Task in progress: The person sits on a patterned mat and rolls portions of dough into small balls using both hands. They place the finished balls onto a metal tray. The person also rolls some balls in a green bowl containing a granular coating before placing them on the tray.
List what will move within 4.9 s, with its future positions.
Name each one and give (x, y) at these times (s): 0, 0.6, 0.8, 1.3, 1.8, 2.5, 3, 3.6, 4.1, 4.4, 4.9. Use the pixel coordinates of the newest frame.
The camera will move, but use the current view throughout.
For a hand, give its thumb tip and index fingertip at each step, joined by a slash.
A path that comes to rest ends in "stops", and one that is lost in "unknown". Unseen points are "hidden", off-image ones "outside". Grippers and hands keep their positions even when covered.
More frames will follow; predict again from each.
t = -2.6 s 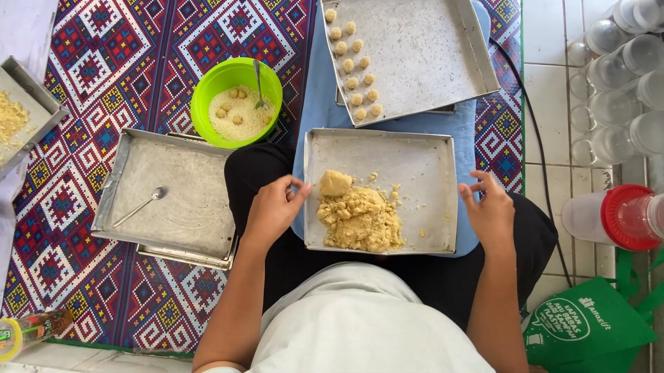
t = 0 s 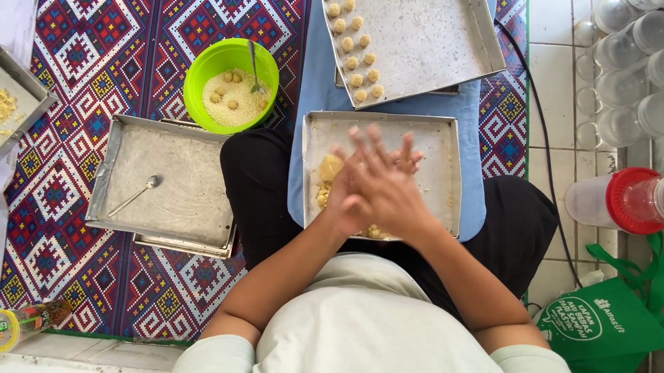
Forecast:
small plain dough ball: hidden hidden hidden hidden hidden hidden hidden (364, 198) (368, 192) (369, 182) (281, 133)
left hand: (349, 192)/(356, 159) (316, 230)/(314, 166) (353, 169)/(380, 154) (328, 172)/(360, 136) (318, 225)/(314, 161) (326, 219)/(330, 148) (366, 172)/(341, 147) (348, 152)/(396, 146) (350, 142)/(394, 133) (353, 144)/(394, 135) (259, 121)/(279, 105)
right hand: (347, 190)/(347, 128) (345, 194)/(347, 129) (335, 204)/(338, 134) (317, 253)/(307, 177) (332, 209)/(330, 139) (329, 218)/(330, 143) (330, 235)/(323, 162) (379, 193)/(375, 171) (361, 191)/(361, 174) (365, 181)/(367, 162) (417, 145)/(416, 126)

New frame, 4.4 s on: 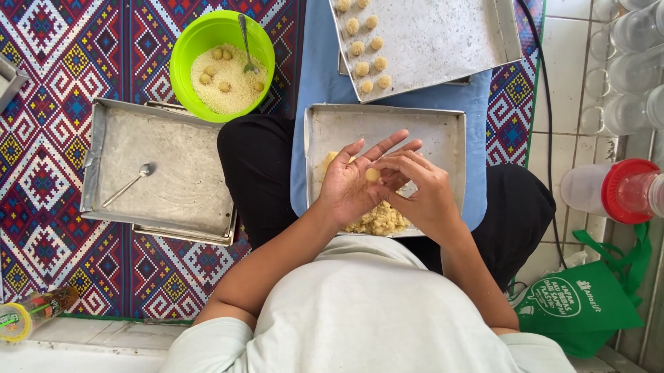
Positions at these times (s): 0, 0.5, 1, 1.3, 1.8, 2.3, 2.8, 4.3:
metal tray of crumbly dough: (385, 170) (385, 170) (385, 170) (387, 171) (392, 167) (403, 147) (401, 148) (388, 140)
large metal tray with two rows of balls: (422, 29) (422, 29) (422, 29) (422, 29) (423, 10) (422, 1) (426, 1) (425, 17)
small plain dough ball: (372, 174) (279, 117) (221, 57) stops
smooth lump of dough: (330, 162) (330, 162) (330, 162) (330, 162) (330, 162) (330, 162) (330, 162) (339, 139)
left hand: (360, 142)/(403, 132) (258, 114)/(279, 94) (272, 126)/(279, 118) (335, 119)/(328, 112) (351, 71)/(342, 71) (335, 43)/(328, 48) (336, 53)/(325, 60) (333, 155)/(330, 128)
right hand: (373, 186)/(376, 167) (428, 148)/(428, 128) (468, 153)/(471, 147) (464, 156)/(468, 150) (471, 150)/(472, 142) (478, 129)/(483, 125) (478, 133)/(482, 122) (341, 155)/(347, 129)

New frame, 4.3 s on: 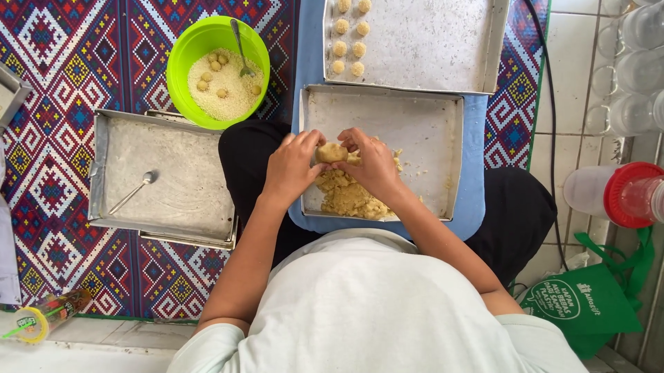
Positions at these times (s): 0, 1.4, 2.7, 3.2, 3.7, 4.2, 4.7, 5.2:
left hand: (327, 167)/(324, 142) (356, 107)/(388, 100) (335, 155)/(331, 138) (357, 153)/(358, 147) (358, 154)/(358, 153) (362, 156)/(361, 153) (359, 157)/(359, 153) (351, 153)/(355, 151)
right hand: (336, 167)/(341, 141) (361, 160)/(350, 150) (350, 159)/(347, 145) (360, 154)/(361, 147) (365, 158)/(364, 151) (369, 157)/(368, 152) (374, 152)/(371, 153) (383, 142)/(383, 144)

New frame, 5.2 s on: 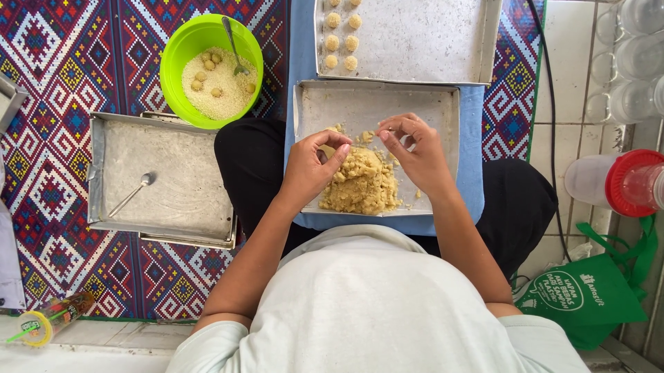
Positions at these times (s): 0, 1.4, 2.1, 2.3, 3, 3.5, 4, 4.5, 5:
small plain dough ball: hidden (345, 140) hidden hidden hidden (348, 177) (335, 187) hidden hidden
left hand: (347, 146)/(351, 144) (337, 144)/(343, 136) (322, 117)/(363, 101) (330, 117)/(369, 103) (349, 137)/(377, 123) (349, 144)/(365, 129) (330, 154)/(345, 133) (285, 168)/(290, 162) (292, 179)/(293, 175)
right hand: (379, 134)/(379, 136) (434, 90)/(435, 91) (344, 172)/(329, 163) (351, 169)/(338, 164) (360, 178)/(353, 175) (365, 177)/(364, 173) (389, 170)/(386, 163) (461, 162)/(463, 151) (459, 164)/(460, 152)

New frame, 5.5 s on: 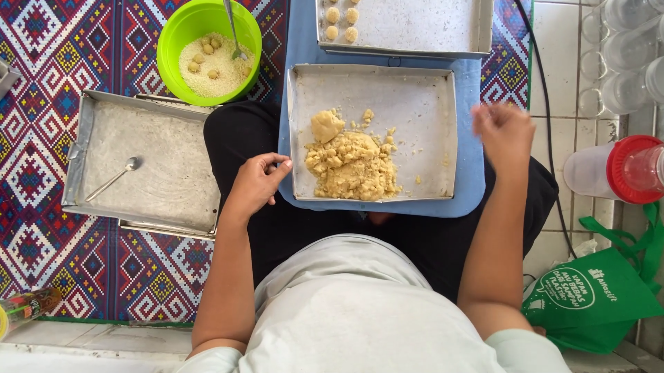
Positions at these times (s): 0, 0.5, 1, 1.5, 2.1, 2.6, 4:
large metal tray with two rows of balls: (405, 18) (405, 15) (403, 7) (401, 13) (450, 7) (502, 0) (395, 17)
left hand: (286, 165)/(288, 163) (273, 156)/(278, 157) stops
right hand: (478, 110)/(476, 112) (488, 33)/(484, 43) (493, 17)/(492, 31) (483, 30)/(479, 44) outside outside/(521, 13) (469, 43)/(473, 54)

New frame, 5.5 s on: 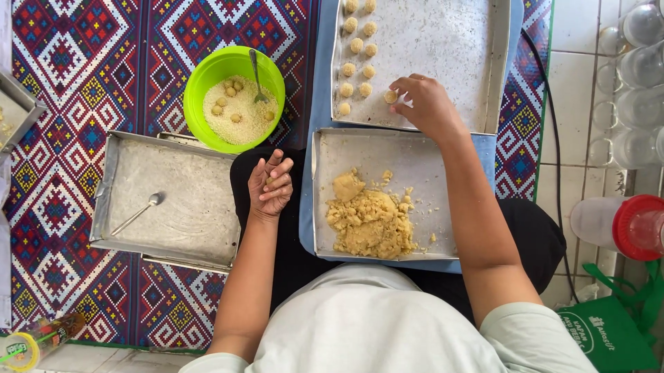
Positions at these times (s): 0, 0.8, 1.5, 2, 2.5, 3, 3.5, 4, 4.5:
small plain dough ball: (269, 183) (274, 171) stops
coated dough ball: (390, 97) (358, 114) stops
left hand: (263, 159)/(279, 150) (243, 148)/(282, 120) (249, 150)/(290, 128) stops

